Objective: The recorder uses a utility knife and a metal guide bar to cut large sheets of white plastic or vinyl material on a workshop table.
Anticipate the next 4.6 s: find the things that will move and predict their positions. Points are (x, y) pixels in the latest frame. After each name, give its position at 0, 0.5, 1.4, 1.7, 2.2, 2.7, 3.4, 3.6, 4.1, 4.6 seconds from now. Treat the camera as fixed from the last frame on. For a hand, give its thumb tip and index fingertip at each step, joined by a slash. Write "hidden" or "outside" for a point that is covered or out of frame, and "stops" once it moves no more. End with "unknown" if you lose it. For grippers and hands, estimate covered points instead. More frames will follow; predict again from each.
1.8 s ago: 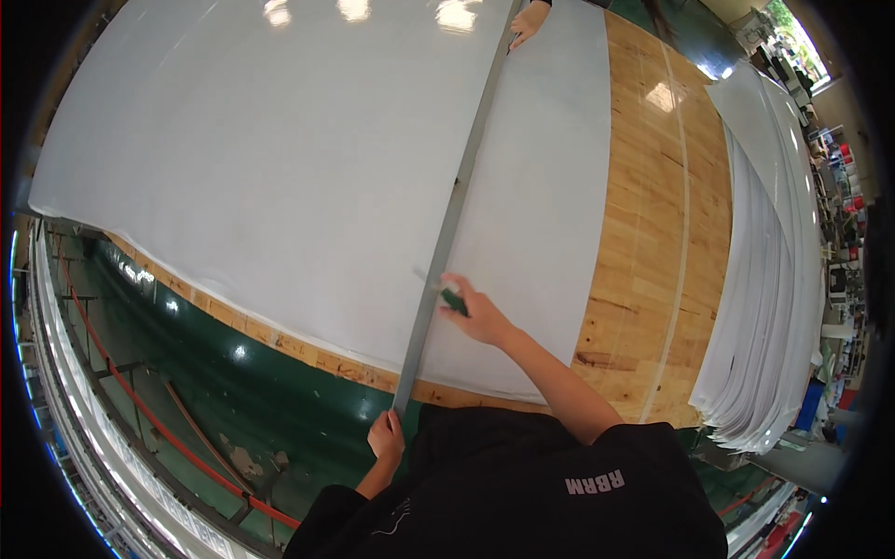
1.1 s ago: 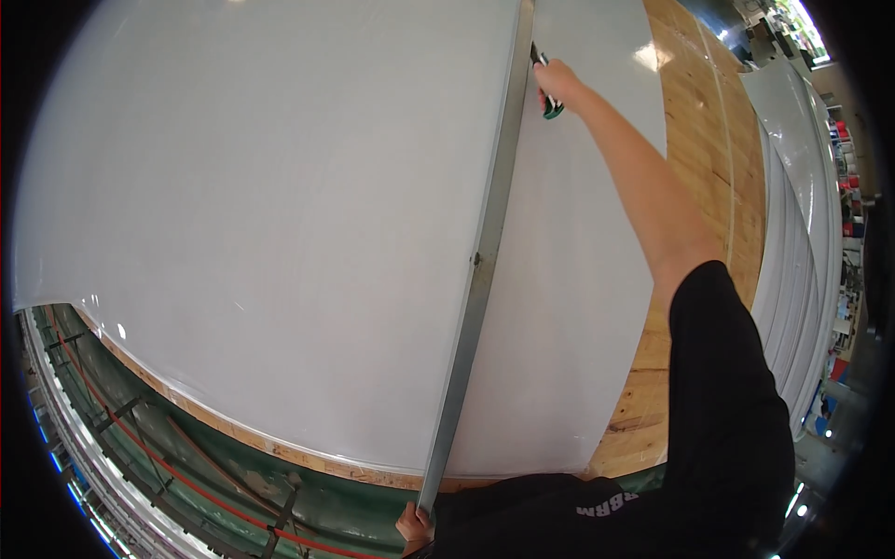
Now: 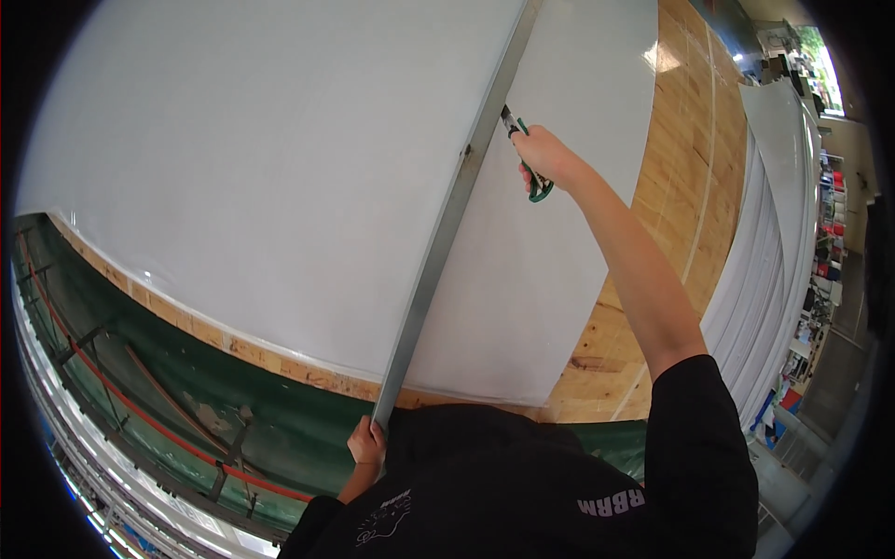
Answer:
green utility knife: (527, 155) (494, 254) (427, 400) (417, 418) (486, 383) (565, 96) (563, 41) (555, 68) (521, 185) (470, 321)
long metal guide bar: (470, 162) (472, 155) (445, 248) (458, 236) (469, 173) (465, 147) (473, 187) (479, 179) (482, 149) (468, 166)
left hand: (375, 420)/(373, 427) (377, 415)/(375, 423) (373, 410)/(376, 409) (366, 409)/(369, 404) (363, 408)/(366, 406) (366, 416)/(370, 418) (369, 429)/(371, 435) (370, 429)/(372, 431) (373, 420)/(374, 418) (372, 415)/(374, 412)
right hand: (518, 140)/(523, 150) (485, 239)/(489, 253) (420, 397)/(429, 394) (409, 415)/(417, 412) (482, 379)/(482, 377) (563, 85)/(558, 99) (553, 29)/(558, 41) (548, 57)/(554, 69) (514, 170)/(519, 187) (463, 310)/(470, 322)

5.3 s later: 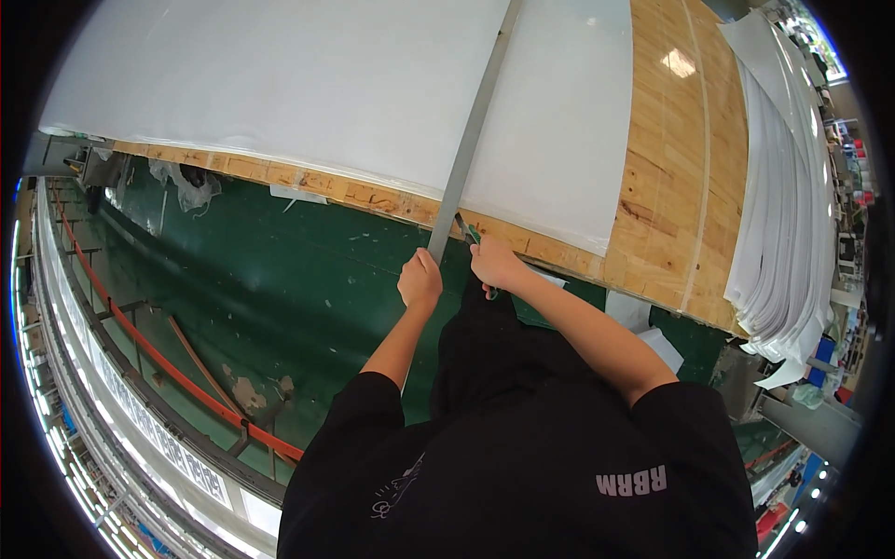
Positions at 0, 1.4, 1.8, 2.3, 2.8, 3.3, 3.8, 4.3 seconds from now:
green utility knife: (477, 252) (622, 206) (629, 194) (628, 204) (611, 215) (609, 218) (622, 232) (673, 225)
narrow white plastic sheet: (559, 91) (588, 49) (601, 40) (589, 51) (578, 62) (571, 61) (572, 66) (561, 84)
left hand: (421, 250)/(427, 261) (417, 245)/(416, 264) (416, 253)/(415, 273) (419, 249)/(419, 267) (441, 234)/(412, 218) (451, 218)/(427, 197) (448, 215)/(422, 190) (461, 199)/(462, 210)
right hand: (472, 246)/(481, 262) (610, 217)/(611, 215) (619, 204)/(622, 205) (621, 218)/(627, 219) (601, 225)/(602, 226) (599, 227)/(601, 231) (612, 238)/(615, 236) (665, 229)/(672, 216)

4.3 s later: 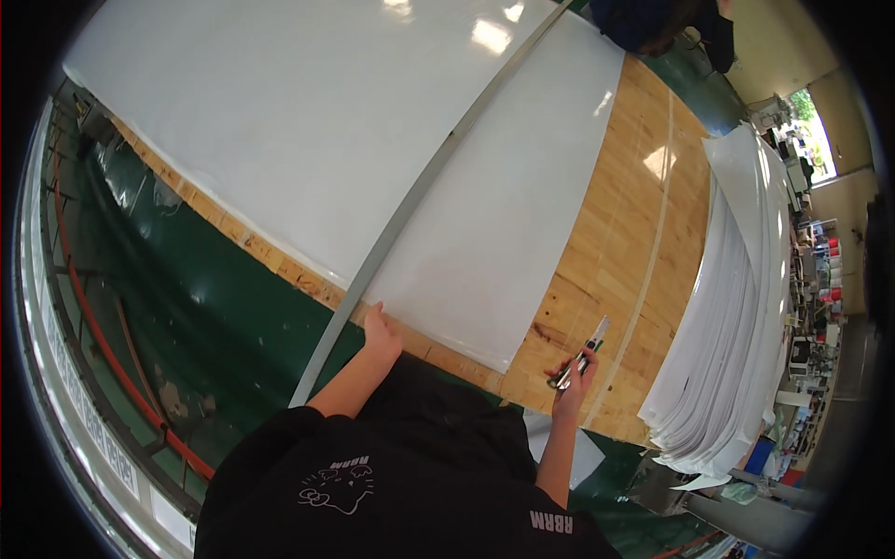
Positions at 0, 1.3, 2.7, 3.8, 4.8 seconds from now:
green utility knife: (580, 358) (412, 241) (339, 255) (588, 340) (361, 236)
narrow white plastic sheet: (510, 196) (515, 198) (523, 175) (516, 181) (535, 190)
left hand: (379, 297)/(383, 304) (398, 286)/(408, 284) (395, 295)/(408, 287) (384, 286)/(403, 280) (397, 282)/(400, 280)
right hand: (570, 362)/(584, 348) (401, 240)/(411, 241) (345, 267)/(351, 256) (614, 334)/(597, 328) (356, 232)/(364, 239)

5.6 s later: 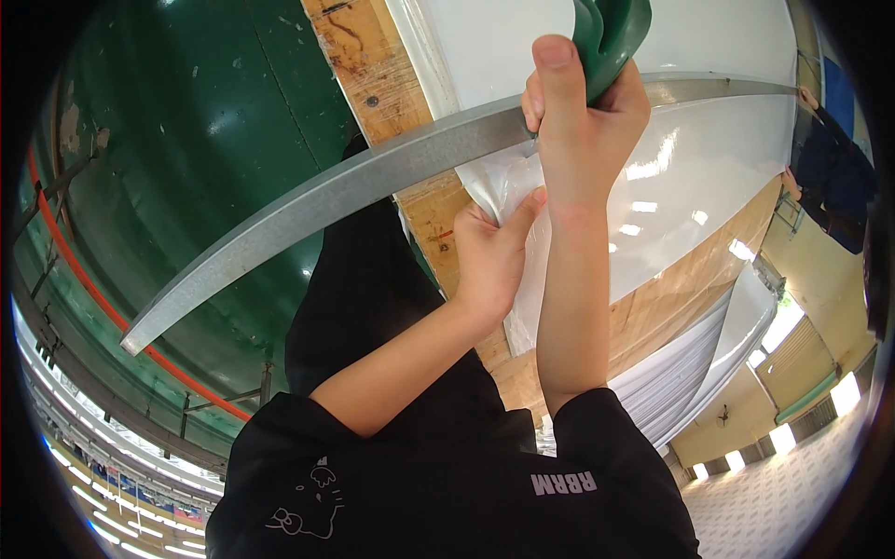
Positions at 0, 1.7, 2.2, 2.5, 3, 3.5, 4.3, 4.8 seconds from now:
green utility knife: (598, 59) (663, 126) (569, 54) (630, 88) (644, 138) (626, 103) (624, 140) (569, 156)
narrow white plastic sheet: (685, 182) (697, 202) (681, 160) (693, 159) (669, 210) (686, 164) (677, 199) (651, 218)
left hand: (541, 192)/(543, 192) (542, 186)/(550, 190) (542, 187)/(551, 189) (544, 186)/(552, 189) (542, 187)/(552, 194) (539, 188)/(549, 196) (540, 200)/(549, 195) (532, 208)/(535, 206)
right hand: (551, 22)/(565, 73) (708, 137)/(644, 113) (515, 51)/(543, 83) (678, 54)/(608, 78) (710, 161)/(621, 114) (671, 69)/(609, 93) (694, 151)/(604, 123) (607, 179)/(528, 130)

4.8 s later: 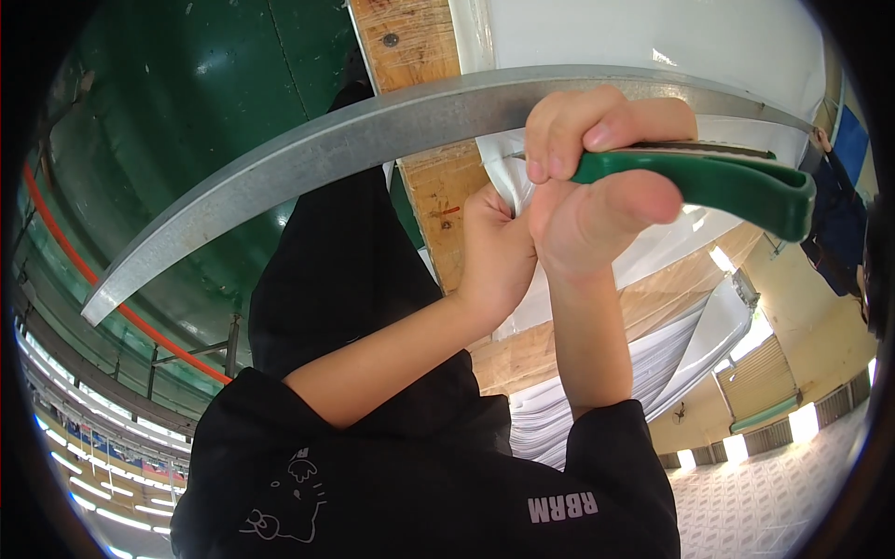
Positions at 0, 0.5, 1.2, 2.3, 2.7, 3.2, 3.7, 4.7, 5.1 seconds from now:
green utility knife: (664, 170) (761, 269) (709, 229) (556, 207) (586, 202) (594, 192) (652, 205) (689, 191) (743, 185)
narrow white plastic sheet: (685, 238) (740, 183) (726, 176) (702, 181) (704, 185) (701, 185) (700, 192) (712, 187) (718, 195)
left hand: (560, 197)/(562, 195) (584, 188)/(578, 181) (533, 241)/(549, 200) (538, 225)/(540, 211) (540, 225)/(541, 211) (533, 263)/(537, 247) (547, 224)/(551, 217) (617, 211)/(603, 214) (583, 212)/(586, 195)
right hand: (717, 221)/(607, 118) (795, 304)/(816, 279) (667, 243)/(728, 234) (511, 224)/(581, 247) (550, 205)/(609, 232) (560, 199)/(624, 219) (613, 182)/(670, 209) (658, 138)/(697, 177) (716, 121)/(743, 153)

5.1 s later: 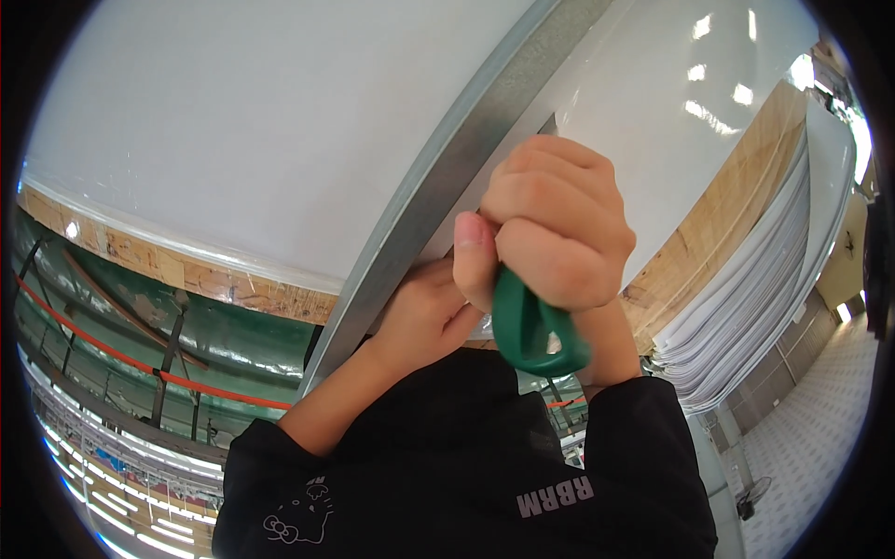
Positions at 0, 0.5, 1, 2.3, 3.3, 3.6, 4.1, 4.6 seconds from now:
green utility knife: (536, 273) (574, 183) (628, 66) outside outside hidden outside outside
narrow white plastic sheet: (664, 126) (699, 90) (712, 55) (685, 65) (651, 88) (642, 92) (663, 88) (687, 82)
left hand: (490, 293)/(488, 274) (497, 300)/(481, 298) (490, 300)/(476, 299) (474, 310)/(455, 310) (466, 314)/(450, 312) (469, 313)/(460, 309) (468, 310)/(460, 307) (481, 304)/(472, 301)
right hand: (468, 218)/(503, 246) (511, 120)/(553, 147) (572, 22)/(609, 36) outside outside unknown

